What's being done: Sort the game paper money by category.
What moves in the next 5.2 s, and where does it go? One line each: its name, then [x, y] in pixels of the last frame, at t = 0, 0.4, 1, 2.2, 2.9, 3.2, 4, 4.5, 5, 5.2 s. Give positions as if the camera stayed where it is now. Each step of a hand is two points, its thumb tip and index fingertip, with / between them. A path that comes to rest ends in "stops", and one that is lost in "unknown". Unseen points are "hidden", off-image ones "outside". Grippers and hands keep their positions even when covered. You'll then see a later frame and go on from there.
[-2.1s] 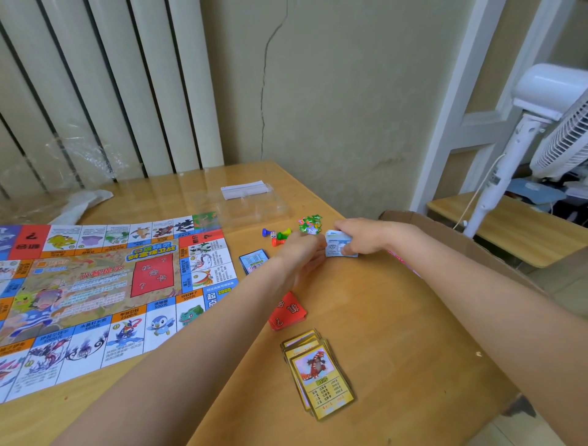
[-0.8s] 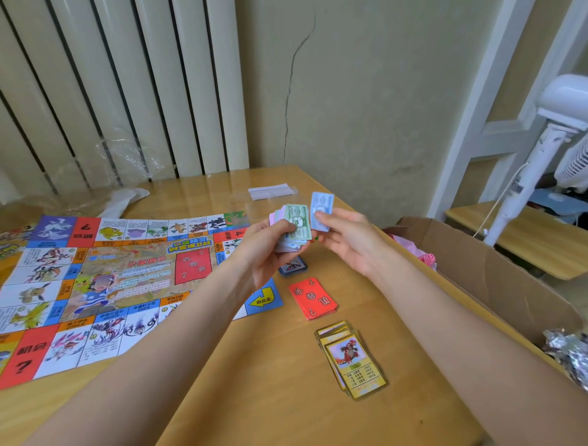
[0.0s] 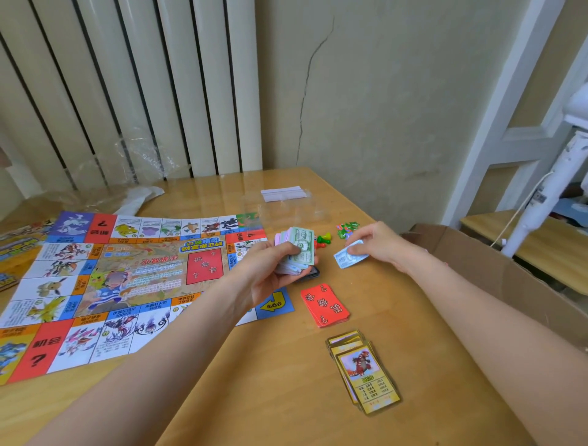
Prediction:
stack of mixed play money: [293, 251] [298, 256] [311, 258] [317, 257] [306, 251] [308, 253] [325, 257] [333, 263] [312, 249] [310, 251]
green play banknote: [300, 247] [306, 252] [319, 254] [371, 275] [370, 275] [370, 275] hidden hidden hidden hidden
blue play banknote: hidden hidden hidden [324, 256] [362, 245] [355, 258] [355, 258] [355, 258] [355, 258] hidden
green play banknote: hidden hidden hidden hidden [314, 249] [316, 251] [376, 271] [375, 276] stops
blue play banknote: hidden hidden hidden hidden hidden hidden [330, 257] [343, 263] [364, 245] [355, 256]
left hand: [301, 253]/[307, 247] [306, 258]/[310, 252] [319, 262]/[321, 255] [326, 256]/[330, 251] [316, 250]/[322, 245] [317, 251]/[323, 248] [335, 254]/[339, 250] [347, 260]/[348, 252] [321, 247]/[326, 242] [318, 248]/[323, 242]
right hand: [347, 248]/[343, 244] [352, 254]/[350, 248] [353, 251]/[353, 240] [377, 269]/[383, 262] [366, 239]/[372, 231] [365, 250]/[365, 252] [381, 264]/[390, 267] [350, 253]/[355, 256] [369, 242]/[373, 243] [364, 251]/[368, 247]

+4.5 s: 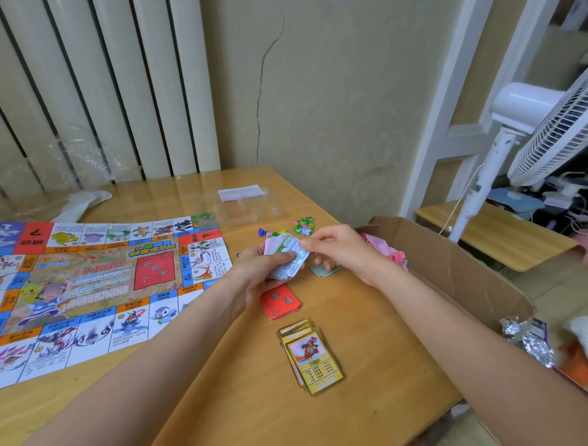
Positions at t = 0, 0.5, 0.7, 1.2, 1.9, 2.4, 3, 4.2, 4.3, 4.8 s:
stack of mixed play money: [283, 257] [264, 245] [262, 247] [276, 250] [286, 251] [286, 249] [280, 254] [302, 257] [301, 256] [280, 239]
blue play banknote: [293, 257] [317, 239] [309, 249] hidden hidden hidden [317, 247] [317, 247] [317, 247] [306, 253]
green play banknotes: hidden [271, 245] [269, 245] [284, 248] [316, 258] [315, 255] [333, 253] [329, 265] stops
pink play banknote: hidden hidden hidden hidden hidden hidden [284, 254] [304, 257] [303, 256] [286, 240]
left hand: [297, 253]/[297, 245] [273, 242]/[277, 237] [269, 244]/[274, 238] [287, 246]/[288, 241] [297, 252]/[292, 242] [302, 250]/[298, 242] [295, 249]/[297, 248] [311, 256]/[309, 252] [310, 254]/[308, 250] [292, 234]/[291, 231]
right hand: [300, 246]/[305, 249] [321, 235]/[324, 235] [318, 244]/[321, 240] [289, 243]/[298, 244] [318, 253]/[321, 250] [317, 249]/[314, 238] [339, 251]/[342, 245] [331, 268]/[318, 255] [331, 270]/[318, 256] [317, 246]/[305, 248]

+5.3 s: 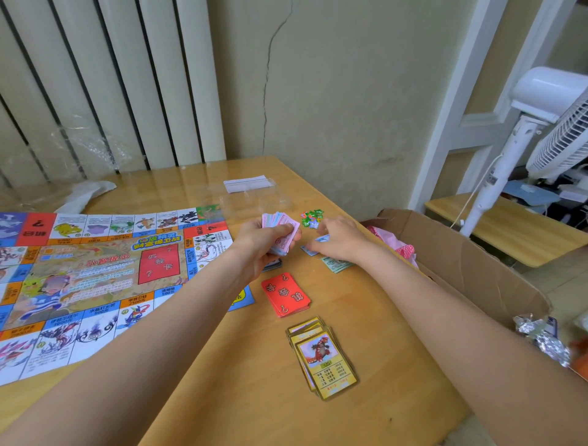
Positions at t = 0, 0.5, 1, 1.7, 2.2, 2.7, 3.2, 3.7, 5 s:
stack of mixed play money: [280, 233] [277, 235] [293, 251] [307, 259] [297, 252] [288, 239] [275, 237] [284, 243] [305, 262]
blue play banknote: [315, 246] [314, 241] [321, 242] [331, 243] hidden hidden hidden hidden hidden
pink play banknote: [286, 234] [283, 236] [308, 246] [361, 283] [361, 282] [361, 282] [361, 282] [361, 282] hidden
blue play banknote: hidden hidden hidden [313, 260] [310, 254] [313, 241] [319, 241] hidden [331, 244]
pink play banknote: hidden hidden hidden hidden hidden [296, 237] [284, 235] [297, 242] [366, 285]
left hand: [291, 227]/[293, 224] [289, 231]/[290, 228] [301, 240]/[314, 241] [312, 254]/[314, 250] [302, 251]/[312, 246] [299, 237]/[302, 231] [287, 235]/[288, 229] [299, 239]/[301, 236] [320, 262]/[322, 251]
right hand: [306, 245]/[319, 232] [307, 230]/[316, 226] [312, 237]/[314, 235] [363, 266]/[368, 260] [318, 247]/[326, 241] [320, 228]/[322, 228] [326, 237]/[335, 241] [302, 233]/[307, 231] [361, 267]/[382, 270]

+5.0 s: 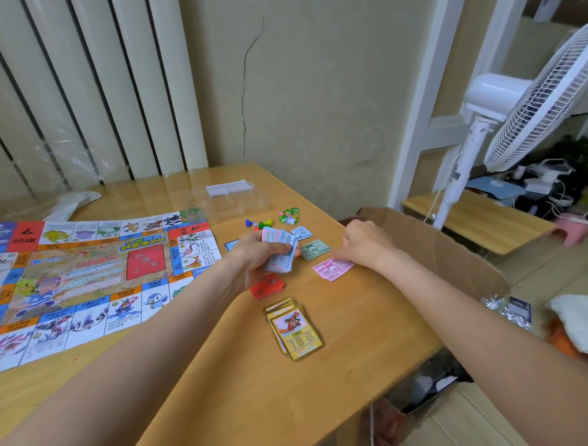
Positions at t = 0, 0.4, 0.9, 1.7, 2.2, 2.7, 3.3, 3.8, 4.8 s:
stack of mixed play money: [278, 250] [279, 249] [257, 227] [262, 231] [286, 251] [305, 262] [294, 248] [270, 231] [256, 232]
blue play banknote: [283, 250] [287, 245] [293, 223] hidden hidden [298, 237] hidden hidden hidden
pink play banknote: hidden hidden [264, 225] [276, 234] [336, 269] stops
blue play banknote: hidden hidden hidden hidden [293, 250] [309, 263] [302, 249] [287, 240] [295, 235]
green play banknote: hidden hidden hidden hidden hidden hidden hidden [275, 228] [263, 233]
left hand: [291, 249]/[294, 240] [288, 235]/[298, 238] [262, 229]/[268, 223] [274, 238]/[277, 230] [294, 256]/[296, 247] [314, 265]/[315, 259] [304, 248]/[307, 242] [279, 240]/[279, 225] [265, 232]/[265, 224]
right hand: [329, 253]/[347, 254] [289, 249]/[287, 228] [302, 219]/[305, 219] [279, 228]/[286, 229] [344, 267]/[348, 261] [338, 266]/[328, 257] [306, 240]/[312, 239] [295, 232]/[294, 225] [283, 211]/[295, 219]

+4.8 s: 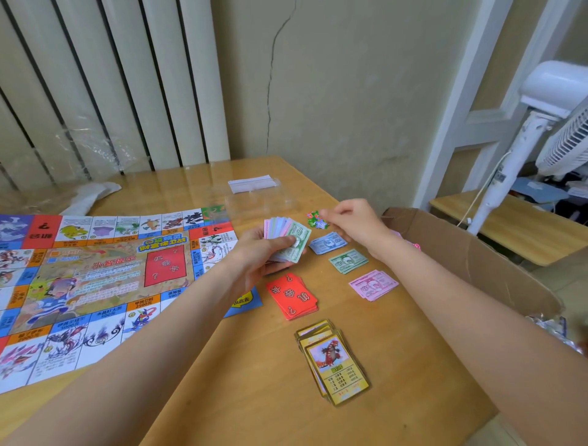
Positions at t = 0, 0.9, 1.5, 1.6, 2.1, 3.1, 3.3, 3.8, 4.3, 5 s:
stack of mixed play money: [286, 239] [301, 254] [311, 254] [308, 254] [316, 265] [284, 242] [279, 235] [289, 238] [297, 244] [318, 257]
green play banknote: [294, 242] [342, 259] [348, 263] stops
pink play banknote: hidden [309, 258] [322, 260] [324, 258] [370, 280] [377, 287] stops
blue play banknote: hidden hidden hidden hidden [324, 268] [343, 235] [324, 233] [330, 244] stops
purple play banknote: hidden hidden hidden hidden hidden [291, 244] [286, 237] [297, 242] [312, 251] [339, 266]
left hand: [296, 240]/[295, 231] [316, 258]/[316, 249] [325, 253]/[330, 250] [321, 254]/[324, 248] [327, 266]/[325, 255] [291, 242]/[300, 234] [286, 236]/[296, 228] [298, 238]/[301, 231] [308, 248]/[313, 239] [334, 264]/[335, 252]
right hand: [317, 216]/[329, 226] [350, 254]/[352, 248] [328, 249]/[332, 245] [332, 249]/[332, 243] [382, 274]/[379, 264] [350, 232]/[357, 230] [330, 229]/[336, 226] [304, 219]/[308, 224] [313, 243]/[319, 236] [351, 259]/[348, 251]

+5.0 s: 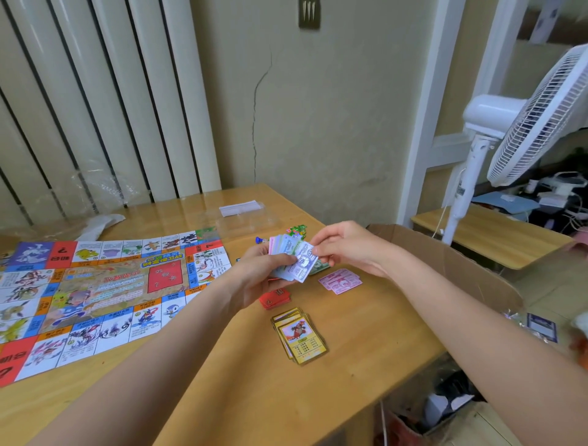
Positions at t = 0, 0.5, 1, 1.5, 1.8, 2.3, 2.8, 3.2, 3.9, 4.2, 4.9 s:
stack of mixed play money: [286, 255] [275, 245] [313, 272] [288, 255] [270, 253] [293, 256] [286, 251] [280, 246] [253, 241] [273, 245] [276, 241]
purple play banknote: [303, 261] [333, 264] [364, 305] stops
green play banknote: [291, 250] [284, 248] [320, 275] [328, 258] [315, 264] [321, 268] stops
blue play banknote: hidden hidden hidden [292, 256] [274, 254] [300, 258] [295, 257] [295, 256] [302, 253] stops
left hand: [299, 260]/[298, 250] [286, 248]/[284, 240] [322, 276]/[318, 267] [298, 257]/[299, 249] [283, 256]/[285, 251] [307, 260]/[310, 254] [295, 253]/[302, 249] [293, 251]/[293, 242] [263, 244]/[265, 240] [282, 249]/[277, 242] [284, 247]/[280, 239]
right hand: [312, 255]/[309, 249] [343, 260]/[333, 253] [369, 301]/[363, 289] [343, 246]/[344, 239] [323, 256]/[323, 254] [302, 251]/[305, 245] [303, 252]/[301, 243] [304, 254]/[302, 246] [309, 247]/[314, 246] [312, 245]/[317, 238] [306, 251]/[293, 244]

